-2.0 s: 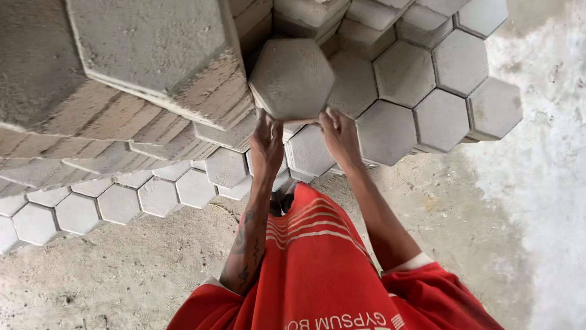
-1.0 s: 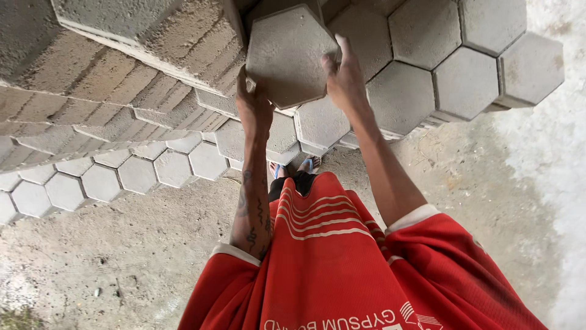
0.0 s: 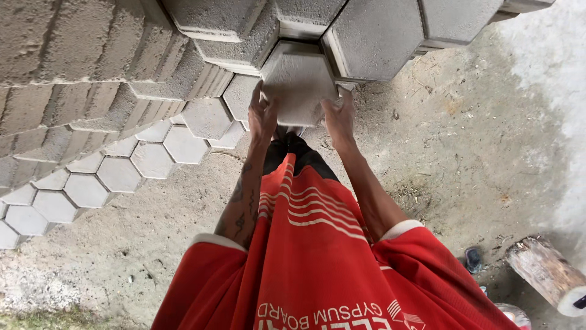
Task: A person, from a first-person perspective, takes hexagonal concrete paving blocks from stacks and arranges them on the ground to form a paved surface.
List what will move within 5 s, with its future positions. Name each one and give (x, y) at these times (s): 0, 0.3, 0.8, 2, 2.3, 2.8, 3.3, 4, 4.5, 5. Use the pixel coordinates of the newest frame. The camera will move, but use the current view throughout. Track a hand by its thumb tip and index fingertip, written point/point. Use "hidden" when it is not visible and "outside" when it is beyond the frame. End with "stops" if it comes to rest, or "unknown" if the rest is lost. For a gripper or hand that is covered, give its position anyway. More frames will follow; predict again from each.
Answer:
hexagonal concrete paver: (298, 88) (297, 83) (297, 71) (300, 91) (302, 91) (301, 103) (299, 108) (298, 93) (295, 71) (295, 74)
left hand: (274, 102)/(261, 82) (269, 103)/(273, 98) (271, 80)/(270, 77) (282, 105)/(263, 102) (280, 101)/(279, 114) (275, 97)/(272, 118) (281, 100)/(268, 88) (275, 106)/(274, 112) (268, 87)/(272, 90) (265, 84)/(263, 80)
right hand: (322, 101)/(338, 85) (324, 95)/(324, 98) (327, 82)/(320, 92) (325, 98)/(337, 96) (321, 102)/(328, 109) (322, 110)/(331, 107) (321, 116)/(322, 123) (327, 96)/(335, 95) (327, 79)/(323, 88) (326, 80)/(320, 90)

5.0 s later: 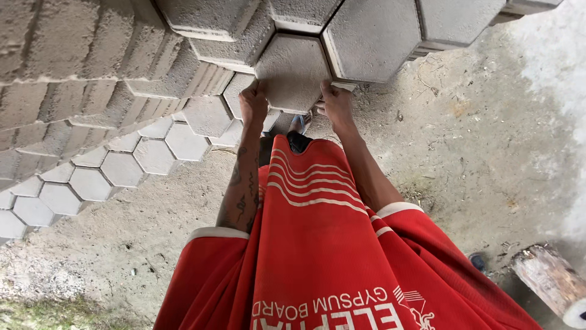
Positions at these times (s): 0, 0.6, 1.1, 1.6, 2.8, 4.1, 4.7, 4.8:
hexagonal concrete paver: (207, 13) (207, 13) (207, 13) (213, 10) (288, 81) (297, 69) (294, 74) (292, 74)
left hand: (262, 82)/(261, 78) (240, 96)/(240, 87) (187, 93)/(195, 75) (215, 83)/(202, 69) (258, 98)/(265, 102) (266, 90)/(272, 91) (266, 98)/(260, 81) (265, 103)/(259, 86)
right hand: (322, 79)/(317, 90) (289, 78)/(306, 69) (230, 10)/(260, 1) outside (316, 105)/(311, 113) (333, 88)/(326, 101) (329, 93)/(321, 103) (328, 94)/(324, 98)

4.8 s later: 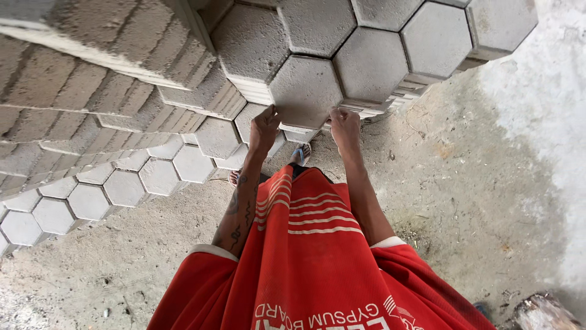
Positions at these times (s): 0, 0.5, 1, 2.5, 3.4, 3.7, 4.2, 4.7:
hexagonal concrete paver: (305, 92) (291, 97) stops
hexagonal concrete paver: outside outside outside (51, 28) (92, 68) (155, 134) (248, 165) (253, 130)
left hand: (279, 118)/(274, 105) (138, 115)/(139, 95) (1, 118)/outside outside (33, 116)/(1, 87) (102, 161)/(91, 126) (226, 172)/(226, 163) (237, 134)/(235, 127)
right hand: (333, 111)/(329, 116) (219, 111)/(255, 91) outside outside (158, 73)/(168, 38) (189, 157)/(211, 129) (259, 161)/(274, 165) (266, 133)/(275, 130)

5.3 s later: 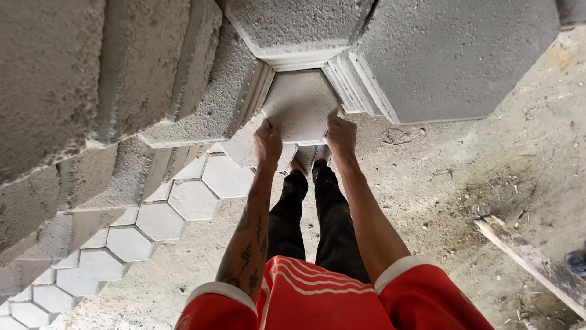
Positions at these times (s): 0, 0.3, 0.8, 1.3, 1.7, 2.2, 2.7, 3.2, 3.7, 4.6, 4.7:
hexagonal concrete paver: (300, 105) (305, 115) (278, 207) (278, 207) (278, 207) (278, 207) (278, 207) (278, 207) (278, 207) hidden hidden
left hand: (279, 125)/(277, 134) (279, 130)/(281, 127) (255, 190)/(251, 178) unknown
right hand: (328, 119)/(321, 132) (334, 126)/(327, 132) (335, 206)/(330, 186) unknown

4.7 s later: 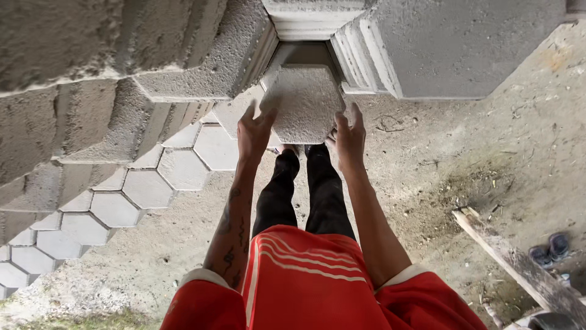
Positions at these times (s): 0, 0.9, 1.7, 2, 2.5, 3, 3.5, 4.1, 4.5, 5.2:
hexagonal concrete paver: (302, 104) (302, 83) (299, 89) stops
left hand: (276, 110)/(265, 102) (270, 103)/(266, 92) (209, 194)/(213, 174) outside/(26, 174) (57, 222)/outside outside unknown
right hand: (336, 110)/(345, 104) (339, 102)/(332, 104) (351, 191)/(361, 174) (288, 222)/(310, 160) unknown

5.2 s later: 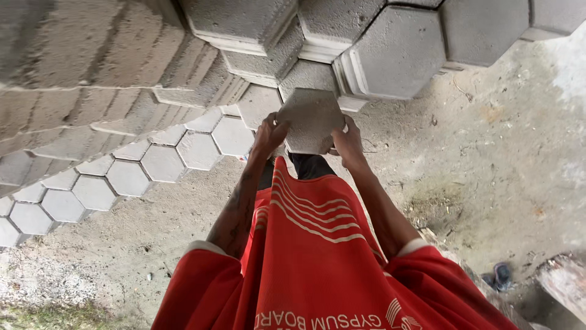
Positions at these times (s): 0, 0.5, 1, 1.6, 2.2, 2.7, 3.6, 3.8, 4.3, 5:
hexagonal concrete paver: (311, 121) (310, 100) (311, 88) (313, 89) (306, 95) (306, 95) (306, 95) (306, 95) hidden hidden
hexagonal concrete paver: (238, 16) (238, 16) (238, 16) (238, 16) (238, 16) (238, 16) (244, 25) (254, 37) (311, 110) (315, 108)
left hand: (290, 122)/(281, 115) (290, 97)/(280, 90) (289, 107)/(291, 100) (288, 104)/(292, 104) (254, 104)/(260, 100) (223, 78)/(214, 52) (226, 75)/(234, 70) (234, 70)/(229, 59) (273, 125)/(261, 115) (289, 109)/(279, 102)
right hand: (333, 128)/(344, 113) (333, 115)/(345, 109) (334, 100)/(334, 104) (341, 93)/(334, 103) (330, 78)/(334, 71) outside (267, 3)/outside (276, 6)/outside (330, 118)/(347, 93) (342, 117)/(350, 113)

